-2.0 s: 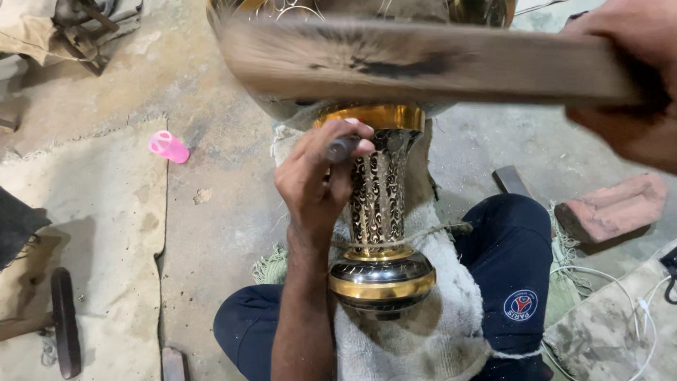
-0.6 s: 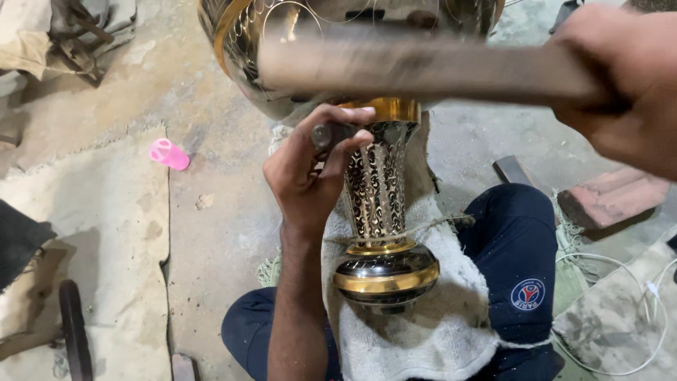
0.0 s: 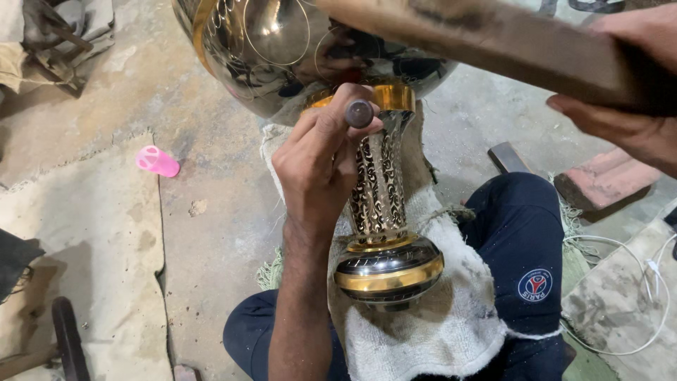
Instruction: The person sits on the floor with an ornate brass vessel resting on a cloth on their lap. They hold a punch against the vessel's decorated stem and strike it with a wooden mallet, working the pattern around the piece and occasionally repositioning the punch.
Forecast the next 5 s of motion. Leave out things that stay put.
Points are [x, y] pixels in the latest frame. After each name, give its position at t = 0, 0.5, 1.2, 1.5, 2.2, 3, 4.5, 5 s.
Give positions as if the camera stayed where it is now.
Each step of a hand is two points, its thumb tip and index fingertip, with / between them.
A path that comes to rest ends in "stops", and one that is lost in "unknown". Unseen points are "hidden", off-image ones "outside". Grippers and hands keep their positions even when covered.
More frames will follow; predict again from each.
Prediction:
flat wooden mallet stick: [497, 42] [378, 106] [340, 96] [409, 127] [405, 117] [442, 113] [621, 168] [497, 82]
dark metal punch: [360, 114] hidden hidden hidden hidden hidden [367, 119] [311, 131]
left hand: [365, 115]/[362, 91] [343, 136]/[346, 125] [352, 138]/[358, 132] [350, 145]/[351, 137] [366, 140]/[363, 128] [347, 137]/[354, 118] [373, 136]/[359, 93] [310, 132]/[299, 96]
right hand: [543, 105]/[557, 71] [548, 133]/[531, 88] [547, 126]/[546, 108] [534, 146]/[538, 124] [538, 137]/[548, 112] [558, 139]/[567, 111] [490, 210]/[514, 205] [506, 173]/[522, 117]

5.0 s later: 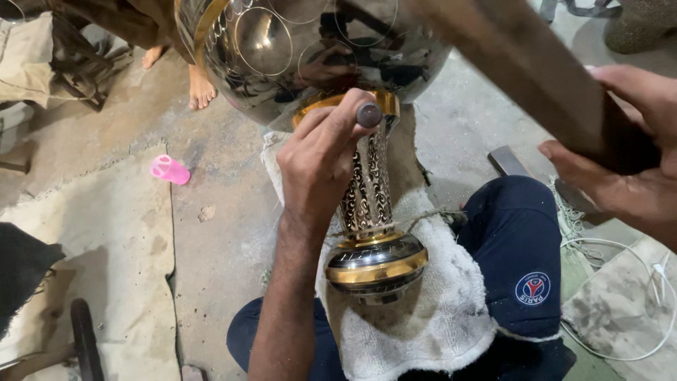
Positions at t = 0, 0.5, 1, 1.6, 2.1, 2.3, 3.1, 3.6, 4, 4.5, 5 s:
flat wooden mallet stick: [529, 69] [417, 93] [419, 95] [419, 97] [446, 63] [407, 77] [578, 102] [463, 111] [474, 119] [585, 132] [568, 120]
dark metal punch: [368, 116] hidden hidden hidden [372, 104] [372, 106] [386, 125] [404, 130] [417, 134] [434, 139] [472, 158]
left hand: [364, 119]/[363, 85] [346, 121]/[356, 95] [355, 114]/[364, 98] [351, 116]/[366, 89] [360, 116]/[366, 85] [365, 119]/[369, 84] [374, 138]/[381, 106] [398, 148]/[407, 120] [395, 152]/[403, 127] [419, 162]/[428, 119] [450, 164]/[471, 137]
right hand: [539, 148]/[553, 98] [526, 154]/[514, 101] [527, 143]/[518, 100] [518, 143]/[513, 109] [514, 137]/[521, 104] [519, 140]/[525, 105] [491, 158]/[512, 156] [530, 159]/[543, 148] [527, 167]/[539, 152] [530, 189]/[544, 190] [584, 172]/[597, 157]

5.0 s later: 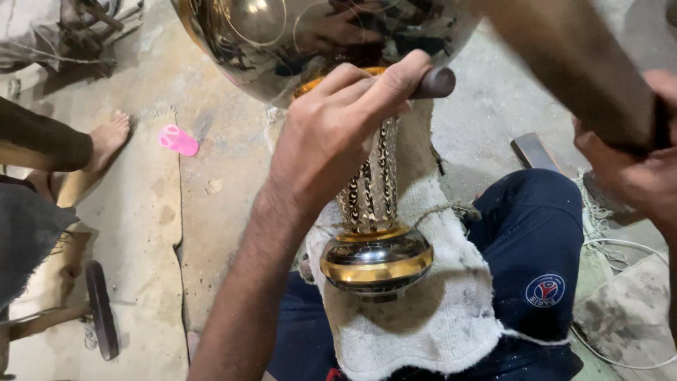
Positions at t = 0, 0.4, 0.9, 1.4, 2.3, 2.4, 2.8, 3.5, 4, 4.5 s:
flat wooden mallet stick: [571, 58] [516, 83] [512, 77] [643, 82] [626, 60] [494, 86] [611, 103] [583, 81] [572, 111] [562, 139]
dark metal punch: [425, 87] [432, 88] [426, 89] [424, 94] [413, 93] [410, 95] [406, 102] [403, 105] [403, 107] [118, 86]
left hand: [403, 99]/[419, 54] [408, 108]/[423, 64] [397, 107]/[417, 66] [400, 108]/[418, 66] [389, 109]/[408, 65] [387, 114]/[406, 72] [375, 115]/[395, 72] [367, 113]/[394, 77] [373, 118]/[401, 82] [175, 103]/[118, 67]
right hand: [584, 126]/[602, 105] [572, 135]/[588, 136] [573, 126]/[587, 120] [568, 124]/[584, 116] [542, 126]/[558, 119] [539, 125]/[552, 119] [538, 136]/[552, 138] [542, 98]/[561, 118] [561, 125]/[575, 131] [494, 130]/[512, 126]

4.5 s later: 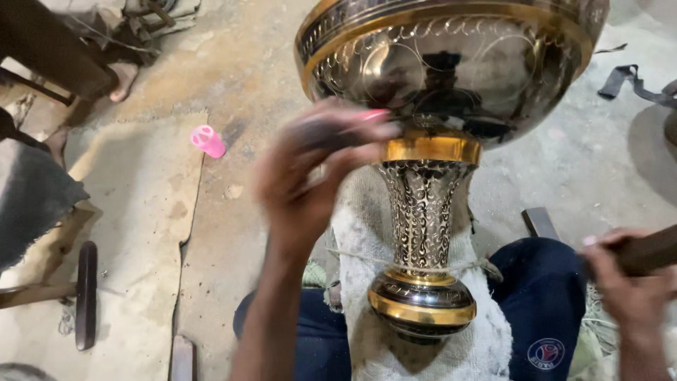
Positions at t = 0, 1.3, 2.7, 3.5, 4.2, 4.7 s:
flat wooden mallet stick: [651, 252] outside [395, 145] [422, 159] [422, 149] [505, 122]
dark metal punch: [330, 135] [334, 225] hidden hidden hidden [385, 197]
ornate brass vessel: [428, 146] [435, 154] [427, 177] stops
left hand: [366, 158]/[352, 124] [355, 225]/[342, 210] [409, 185]/[407, 172] [410, 188]/[407, 178] [412, 196]/[403, 174] [410, 198]/[395, 179]
right hand: [578, 225]/[597, 226] [564, 13]/outside [524, 131]/[515, 118] [558, 122]/[519, 111] [538, 148]/[513, 125] [531, 160]/[512, 138]

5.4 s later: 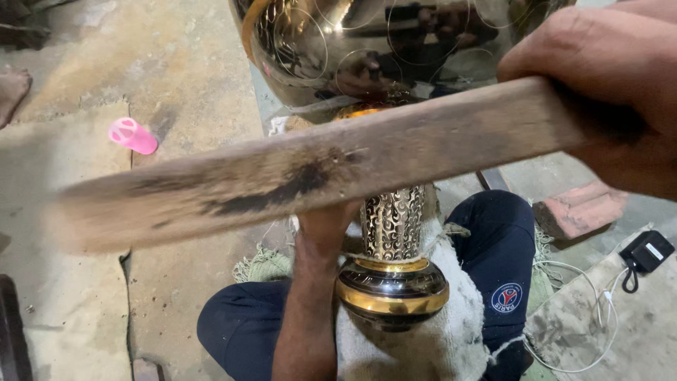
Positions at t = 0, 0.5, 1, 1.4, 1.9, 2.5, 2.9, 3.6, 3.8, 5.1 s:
flat wooden mallet stick: [338, 161] [406, 137] [314, 182] [346, 153] [394, 137] [359, 142] [375, 139] [387, 127] [384, 126] [578, 162]
left hand: [357, 159]/[357, 158] [363, 151]/[350, 126] [365, 151]/[352, 131] [369, 148]/[349, 130] [354, 153]/[352, 130] [354, 155]/[351, 133] [356, 146]/[356, 125] [355, 151]/[355, 140] [352, 137]/[352, 126] [360, 134]/[343, 115]
right hand: [517, 110]/[502, 75] [515, 126]/[507, 87] [512, 126]/[501, 90] [517, 115]/[505, 87] [523, 100]/[509, 83] [516, 85]/[501, 84] [516, 126]/[489, 99] [539, 109]/[510, 84] [555, 105]/[520, 75] [506, 207]/[519, 198]

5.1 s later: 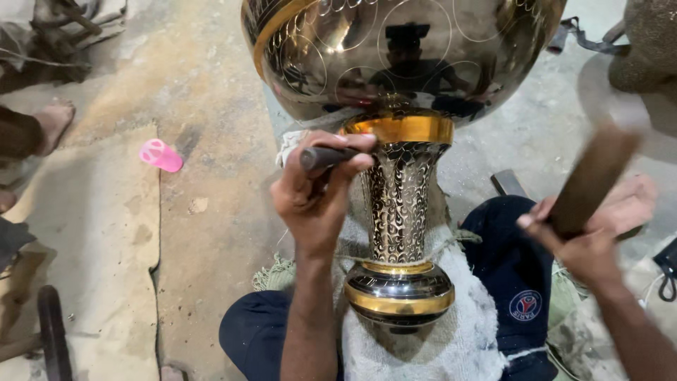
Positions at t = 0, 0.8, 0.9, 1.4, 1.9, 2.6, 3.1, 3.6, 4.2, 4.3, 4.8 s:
flat wooden mallet stick: [592, 175] [393, 94] [374, 121] [450, 162] [354, 200] [434, 160] [421, 159] [415, 184] [502, 148] [499, 162] outside
dark metal punch: [330, 157] [372, 159] hidden hidden hidden hidden hidden [385, 149] [389, 156] [390, 157] [238, 212]
left hand: [363, 156]/[346, 140] [388, 152]/[383, 144] [382, 159]/[381, 147] [387, 167]/[371, 156] [407, 170]/[392, 148] [387, 162]/[387, 148] [393, 160]/[394, 137] [399, 160]/[398, 134] [413, 161]/[409, 150] [411, 171]/[411, 157] [288, 197]/[255, 194]
right hand: [520, 221]/[533, 211] [588, 110]/[585, 69] [579, 114]/[568, 77] [565, 163]/[550, 116] [566, 158]/[544, 118] [569, 120]/[546, 112] [583, 146]/[551, 121] [623, 134]/[588, 110] [674, 128]/[635, 90] outside/[644, 90] outside

